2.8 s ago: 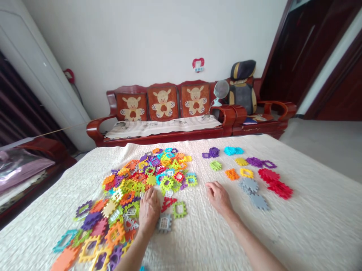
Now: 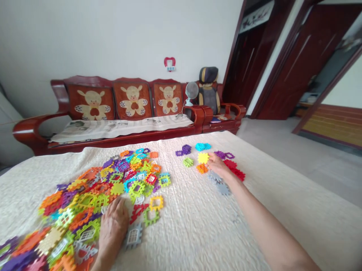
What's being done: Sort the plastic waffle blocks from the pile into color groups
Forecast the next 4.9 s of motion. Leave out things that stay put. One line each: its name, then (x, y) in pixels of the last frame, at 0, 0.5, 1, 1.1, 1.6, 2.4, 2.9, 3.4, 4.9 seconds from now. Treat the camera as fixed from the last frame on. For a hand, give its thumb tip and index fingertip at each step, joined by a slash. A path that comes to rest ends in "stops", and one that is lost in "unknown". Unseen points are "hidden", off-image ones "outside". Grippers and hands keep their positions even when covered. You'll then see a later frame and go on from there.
yellow square frame waffle block: (156, 202) (156, 202) (156, 202) (156, 202) (156, 202) (156, 203) (176, 174) (212, 160) (214, 164)

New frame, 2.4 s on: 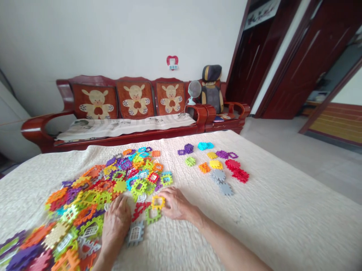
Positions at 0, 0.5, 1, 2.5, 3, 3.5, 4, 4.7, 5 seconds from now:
yellow square frame waffle block: (158, 202) (178, 172) (215, 160) (217, 164) stops
right hand: (163, 209)/(156, 198) (183, 179)/(180, 169) (220, 164)/(214, 156) (221, 162)/(218, 159) (181, 202)/(175, 203) stops

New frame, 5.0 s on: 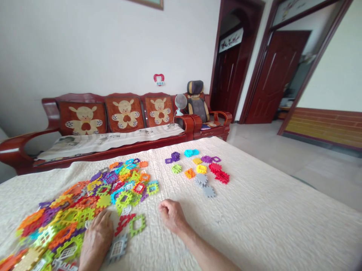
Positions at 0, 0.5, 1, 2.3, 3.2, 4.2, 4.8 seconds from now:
right hand: (164, 210)/(159, 213) (164, 210)/(159, 213) (164, 211)/(159, 214) (164, 211)/(160, 214) (164, 212)/(160, 214) (166, 214)/(160, 215) (166, 208)/(161, 203)

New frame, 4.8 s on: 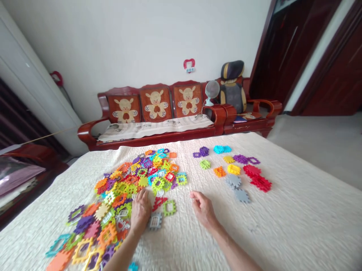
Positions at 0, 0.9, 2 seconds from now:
right hand: (195, 201)/(190, 195) (194, 200)/(191, 198) (160, 183)/(160, 174)

